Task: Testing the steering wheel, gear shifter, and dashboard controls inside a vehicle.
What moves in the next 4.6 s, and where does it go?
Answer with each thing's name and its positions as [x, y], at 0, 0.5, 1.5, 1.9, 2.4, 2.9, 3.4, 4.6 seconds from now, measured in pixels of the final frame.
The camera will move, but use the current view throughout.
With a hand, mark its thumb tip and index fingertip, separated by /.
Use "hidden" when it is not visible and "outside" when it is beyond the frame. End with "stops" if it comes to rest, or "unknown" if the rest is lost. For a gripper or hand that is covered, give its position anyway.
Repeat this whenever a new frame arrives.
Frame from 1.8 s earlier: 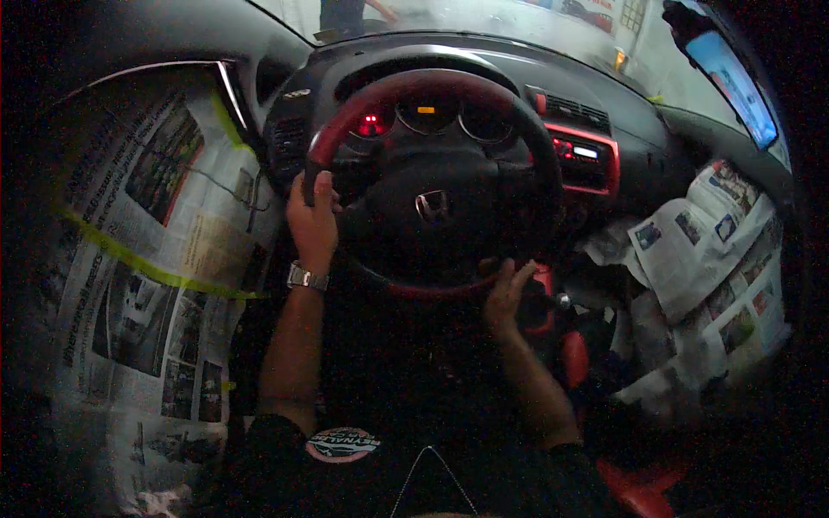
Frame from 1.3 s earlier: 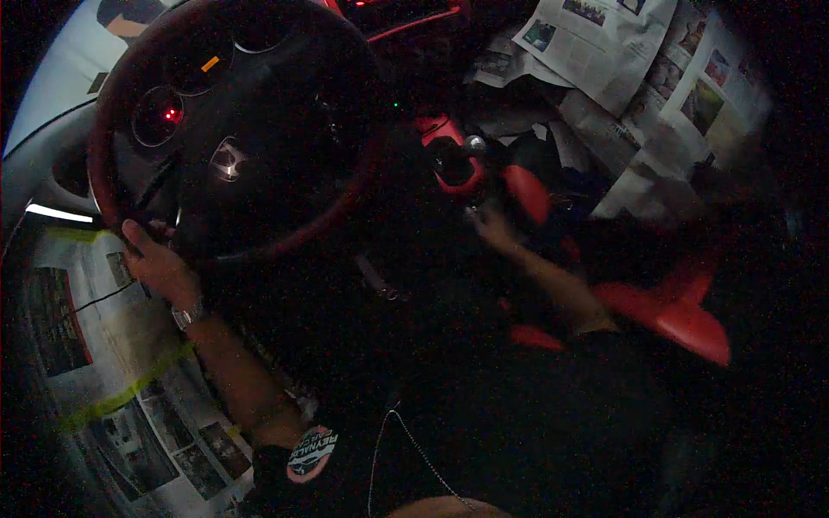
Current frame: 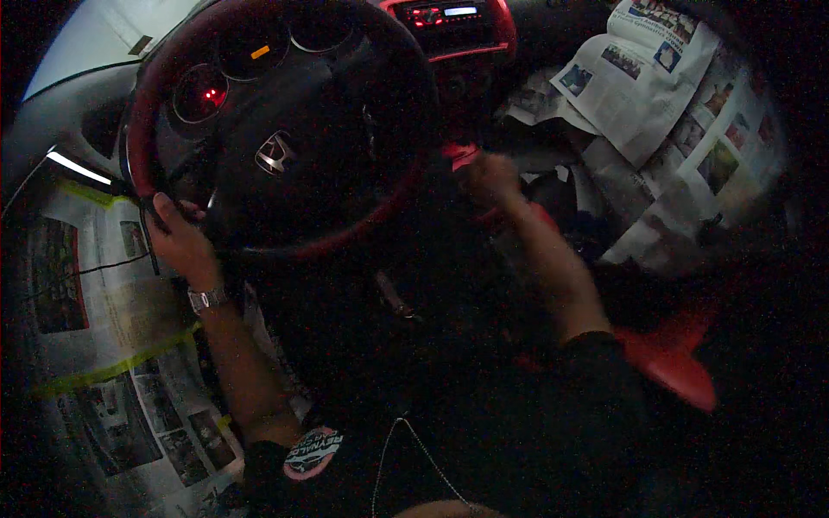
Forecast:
red and black steering wheel: [281, 124] [290, 130] [289, 121] [302, 134] [297, 126] [301, 129] [284, 125] [287, 118]
gear shifter with silver knob: [487, 170] [512, 183] [513, 183] [521, 205] [513, 193] [512, 194] [503, 166] [500, 186]
left hand: [155, 192]/[172, 198] [164, 191]/[174, 203] [161, 196]/[169, 205] [174, 205]/[179, 209] [179, 192]/[182, 192] [176, 195]/[185, 198] [156, 191]/[168, 194] [160, 179]/[167, 187]
right hand: [468, 165]/[480, 166] [502, 175]/[511, 168] [488, 195]/[515, 165] [490, 209]/[514, 182] [495, 182]/[510, 172] [492, 178]/[509, 167] [476, 153]/[486, 148] [498, 184]/[505, 173]

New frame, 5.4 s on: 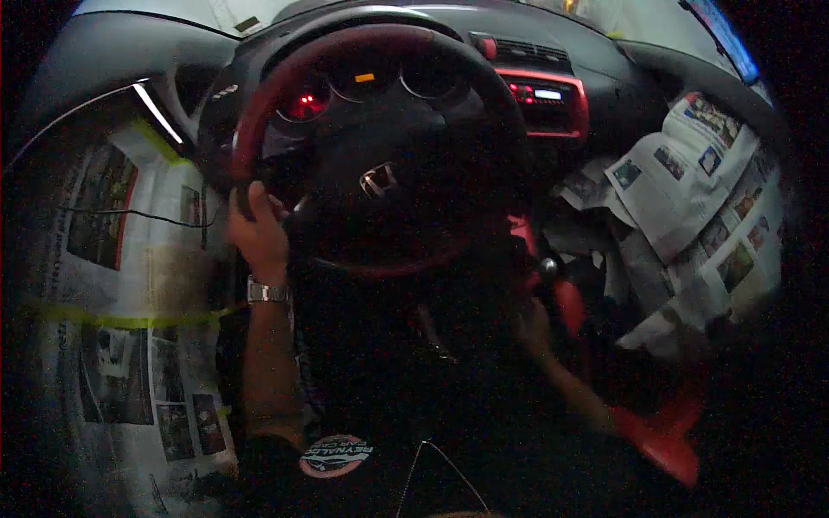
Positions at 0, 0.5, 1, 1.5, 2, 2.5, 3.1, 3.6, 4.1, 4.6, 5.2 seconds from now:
red and black steering wheel: [381, 152] [393, 162] stops
left hand: [256, 180]/[243, 180] [272, 182]/[272, 183] [274, 174]/[278, 177] [275, 162]/[271, 159] stops
right hand: [522, 312]/[527, 298] [537, 251]/[540, 230] [521, 206]/[530, 186] [517, 215]/[531, 201] [514, 215]/[527, 202] [509, 215]/[530, 204] [511, 213]/[535, 203] [514, 219]/[533, 210] [514, 218]/[531, 208] stops

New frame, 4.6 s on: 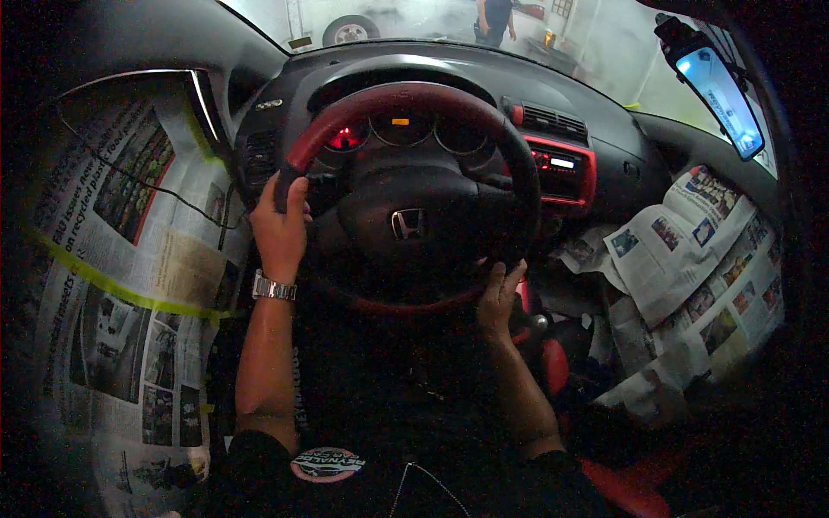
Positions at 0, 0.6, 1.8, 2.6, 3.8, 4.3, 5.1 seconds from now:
gear shifter with silver knob: [539, 321] [539, 321] [541, 293] [517, 269] [521, 281] stops
left hand: [303, 178]/[292, 173] [301, 179]/[290, 170] [299, 179]/[285, 170] [397, 82]/[380, 86] [499, 329]/[492, 319] [505, 102]/[469, 109] [522, 118]/[494, 120]
right hand: [501, 262]/[516, 253] [498, 262]/[512, 253] [539, 279]/[534, 288] [516, 246]/[513, 260] [519, 169]/[511, 169] [471, 276]/[464, 264] [445, 288]/[434, 281]

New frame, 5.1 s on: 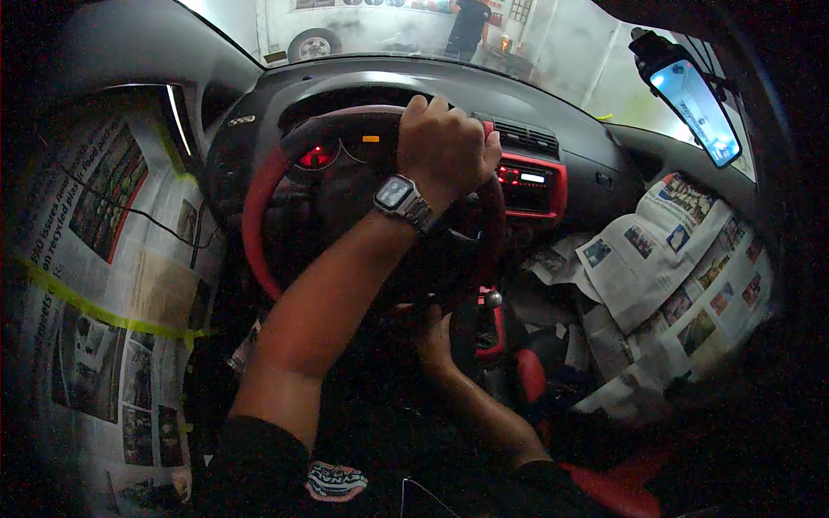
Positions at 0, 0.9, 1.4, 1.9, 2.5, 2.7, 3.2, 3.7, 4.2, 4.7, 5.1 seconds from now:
left hand: [496, 137]/[466, 139] [492, 135]/[464, 144] [489, 133]/[458, 138] [272, 209]/[256, 205] [319, 147]/[310, 138] [355, 319]/[345, 306] [277, 163]/[263, 159] [269, 252]/[269, 254] [267, 216]/[262, 214] [284, 179]/[265, 175] [270, 253]/[263, 248]
right hand: [416, 308]/[405, 301] [423, 310]/[425, 298] [432, 302]/[430, 292] [474, 283]/[474, 275] [328, 320]/[320, 289] [419, 153]/[443, 109] [282, 323]/[271, 312] [375, 261]/[382, 224] [485, 222]/[504, 201] [472, 266]/[488, 254] [478, 236]/[496, 220]

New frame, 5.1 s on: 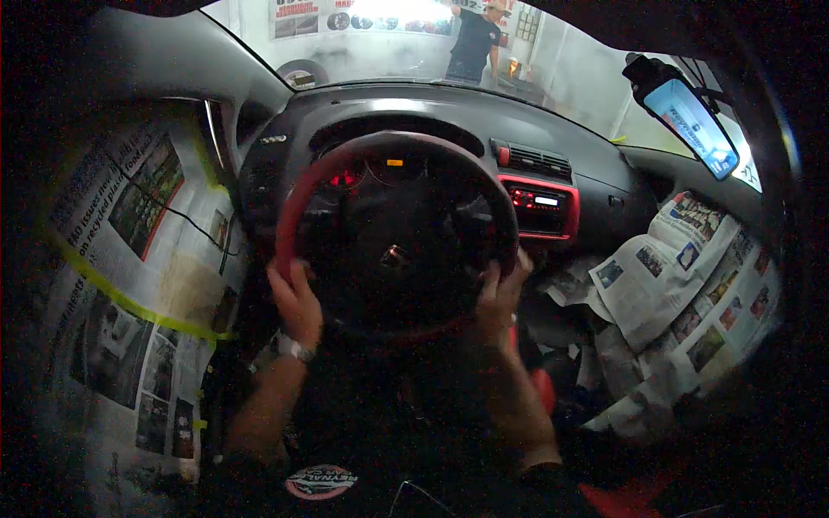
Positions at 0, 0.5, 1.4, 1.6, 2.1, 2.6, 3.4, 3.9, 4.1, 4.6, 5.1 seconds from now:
left hand: [295, 265]/[289, 260] [411, 378]/[405, 369] [407, 383]/[403, 368] [381, 367]/[376, 364] [366, 349]/[361, 345] [309, 332]/[297, 310] [314, 331]/[292, 307] [328, 331]/[304, 309] [319, 327]/[294, 302] [305, 323]/[284, 297] [289, 314]/[274, 290]
right hand: [493, 256]/[510, 241] [281, 282]/[293, 260] [358, 351]/[340, 343] [410, 357]/[372, 352] [473, 322]/[434, 314] [362, 343]/[330, 328] [471, 316]/[447, 319] [452, 316]/[457, 319] [473, 321]/[481, 318] [497, 358]/[511, 340] [489, 312]/[496, 309]

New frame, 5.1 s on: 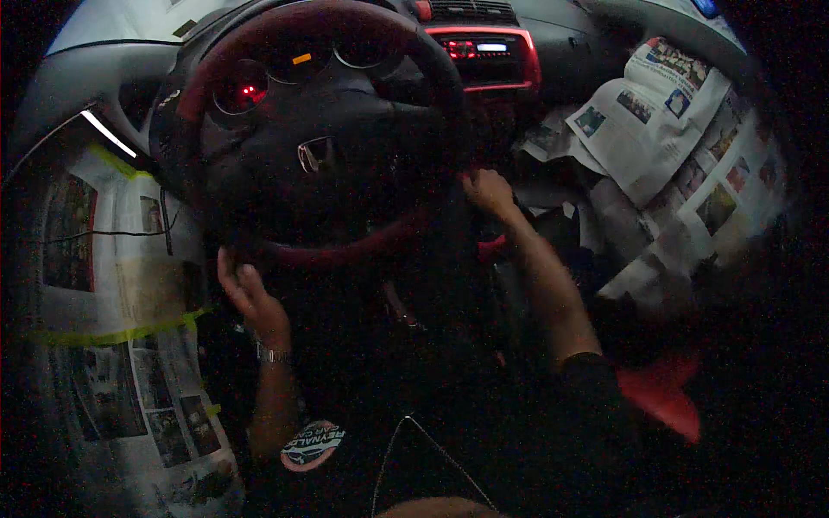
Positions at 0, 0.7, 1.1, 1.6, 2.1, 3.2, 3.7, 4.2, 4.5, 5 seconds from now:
red and black steering wheel: [319, 133] [319, 132] [322, 129] [325, 132] [342, 133] [347, 135] stops
gear shifter with silver knob: [479, 184] [509, 191] [507, 189] [512, 201] [493, 186] [514, 188] [514, 188] hidden hidden hidden
left hand: [245, 267]/[222, 249] [244, 267]/[226, 251] [252, 261]/[233, 247] [209, 216]/[191, 197] [213, 167]/[200, 165] [376, 8]/outside [228, 148]/[203, 155] [236, 122]/[205, 129] [236, 127]/[205, 135] [245, 212]/[244, 213]
right hand: [466, 183]/[473, 178] [496, 180]/[502, 188] [494, 183]/[504, 188] [508, 216]/[515, 204] [486, 175]/[484, 185] [210, 236]/[197, 213] [348, 243]/[330, 229] [432, 57]/[451, 5] [426, 57]/[446, 3] [320, 58]/outside

